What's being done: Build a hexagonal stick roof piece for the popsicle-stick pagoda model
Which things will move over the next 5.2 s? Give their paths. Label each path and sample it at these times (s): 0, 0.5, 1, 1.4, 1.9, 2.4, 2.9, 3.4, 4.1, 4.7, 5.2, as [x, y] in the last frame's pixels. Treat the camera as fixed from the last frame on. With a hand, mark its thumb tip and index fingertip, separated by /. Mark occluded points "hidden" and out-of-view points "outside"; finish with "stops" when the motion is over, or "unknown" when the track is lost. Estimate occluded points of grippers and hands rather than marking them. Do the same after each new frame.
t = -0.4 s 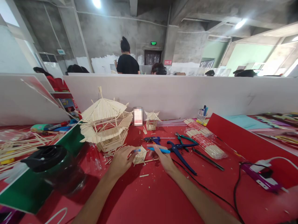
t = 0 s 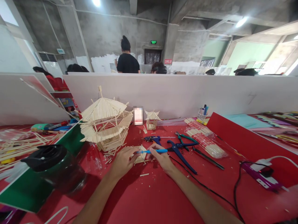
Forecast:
blue pen: [157, 151] [151, 154] [144, 152] [132, 145] [127, 148] [119, 156] stops
long wooden stick: [149, 161] hidden hidden hidden [148, 161] [153, 141] [157, 144] [155, 139] [155, 140] [151, 139] [148, 137]
left hand: [140, 154]/[140, 152] [145, 157]/[145, 158] [141, 154]/[143, 152] [128, 147]/[129, 149] [125, 150]/[126, 149] [142, 156]/[141, 161] [149, 159]/[147, 163] [149, 156]/[148, 159] [150, 157]/[149, 160] [149, 154]/[146, 156] [144, 155]/[143, 145]
right hand: [150, 148]/[149, 152] [145, 154]/[149, 154] [145, 152]/[147, 152] [144, 157]/[143, 151] [147, 160]/[147, 161] [149, 151]/[149, 152] [147, 153]/[147, 156] [148, 149]/[148, 153] [150, 151]/[150, 154] [154, 147]/[152, 147] [178, 157]/[176, 144]

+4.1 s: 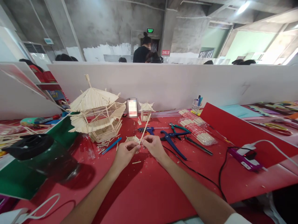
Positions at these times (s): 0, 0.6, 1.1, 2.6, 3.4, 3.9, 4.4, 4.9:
long wooden stick: [145, 129] [141, 128] [138, 127] [142, 136] [142, 137] [141, 135] [139, 133] [134, 132]
blue-handled cutters: [172, 142] [172, 142] [171, 143] [139, 152] [138, 154] [135, 153] [127, 152] [122, 149]
left hand: [141, 146]/[140, 149] [139, 143]/[137, 146] [135, 145]/[135, 136] [135, 154]/[139, 145] [132, 155]/[139, 147] [125, 155]/[137, 146] [124, 152]/[134, 144] [119, 151]/[132, 141]
right hand: [141, 141]/[141, 143] [145, 137]/[144, 137] [169, 146]/[168, 135] [145, 153]/[141, 152] [144, 154]/[141, 155] [140, 153]/[142, 154] [136, 148]/[139, 150] [132, 146]/[138, 146]

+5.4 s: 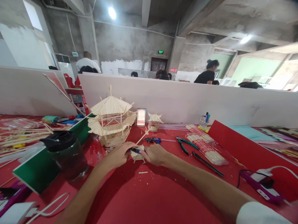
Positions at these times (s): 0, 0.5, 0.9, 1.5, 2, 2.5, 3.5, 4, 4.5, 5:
long wooden stick: [142, 138] [138, 139] [128, 145] [128, 147] [130, 146] hidden hidden hidden hidden [133, 145]
blue-handled cutters: [137, 151] [152, 148] [176, 147] [185, 153] stops
hexagonal stick roof piece: [138, 155] [138, 155] [138, 155] [138, 155] [138, 155] [138, 155] [141, 150] stops
left hand: [129, 153]/[139, 148] [123, 148]/[133, 144] [115, 153]/[123, 151] [118, 157]/[123, 155] [129, 146]/[134, 146] [140, 155]/[144, 153] [136, 160]/[143, 162] [138, 157]/[142, 159] [139, 157]/[141, 158] [140, 156]/[140, 158]
right hand: [140, 151]/[146, 153] [150, 149]/[156, 150] [172, 150]/[178, 144] [160, 148]/[160, 143] [138, 158]/[135, 154] [144, 156]/[142, 157] [147, 160]/[145, 162] [147, 156]/[145, 157] stops

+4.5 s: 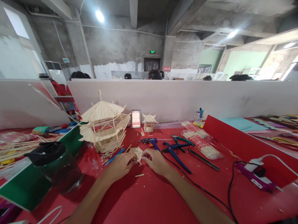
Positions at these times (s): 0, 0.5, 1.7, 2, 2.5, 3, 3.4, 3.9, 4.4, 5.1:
left hand: [135, 161]/[137, 162] [135, 159]/[136, 161] [130, 159]/[132, 159] [134, 161]/[132, 160] [133, 162]/[132, 160] [132, 162]/[132, 160] [129, 159]/[134, 161] [134, 162]/[135, 159] [134, 161]/[134, 157] [134, 161]/[135, 155]
right hand: [143, 158]/[141, 158] [142, 160]/[140, 158] [141, 164]/[140, 165] [141, 163]/[140, 164] [142, 163]/[139, 162] [141, 163]/[139, 163] [142, 163]/[140, 161] [142, 163]/[140, 162] stops

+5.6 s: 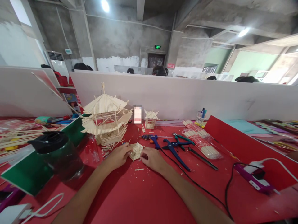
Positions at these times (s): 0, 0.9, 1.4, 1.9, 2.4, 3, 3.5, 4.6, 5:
blue hot glue gun: [152, 139] [152, 139] [152, 139] [152, 139] [152, 139] [152, 138] [153, 138] [151, 131] [158, 135]
left hand: [129, 152]/[132, 155] [130, 153]/[132, 156] [129, 153]/[132, 156] [133, 152]/[134, 154] [135, 156]/[136, 158] [132, 152]/[133, 154] stops
right hand: [142, 158]/[141, 159] [145, 154]/[142, 156] [141, 158]/[140, 158] [142, 157]/[140, 157] [141, 154]/[140, 155] [155, 144]/[154, 140] [157, 144]/[156, 139] [152, 143]/[154, 136] [154, 138]/[153, 142]

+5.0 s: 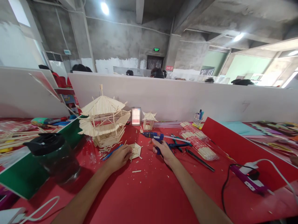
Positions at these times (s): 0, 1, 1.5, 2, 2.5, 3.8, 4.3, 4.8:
blue hot glue gun: [155, 137] [148, 155] [147, 155] [147, 155] [148, 154] [154, 151] stops
left hand: [132, 153]/[132, 155] [132, 152]/[132, 154] [132, 152]/[134, 152] [132, 152]/[134, 151] [132, 152]/[136, 150] [132, 153]/[135, 150] [132, 152]/[133, 154] [132, 153]/[132, 155]
right hand: [152, 139]/[150, 144] [143, 157]/[141, 157] [143, 157]/[142, 159] [143, 157]/[143, 160] [143, 157]/[143, 162] [150, 153]/[150, 156] [150, 153]/[151, 157] [150, 152]/[150, 155]

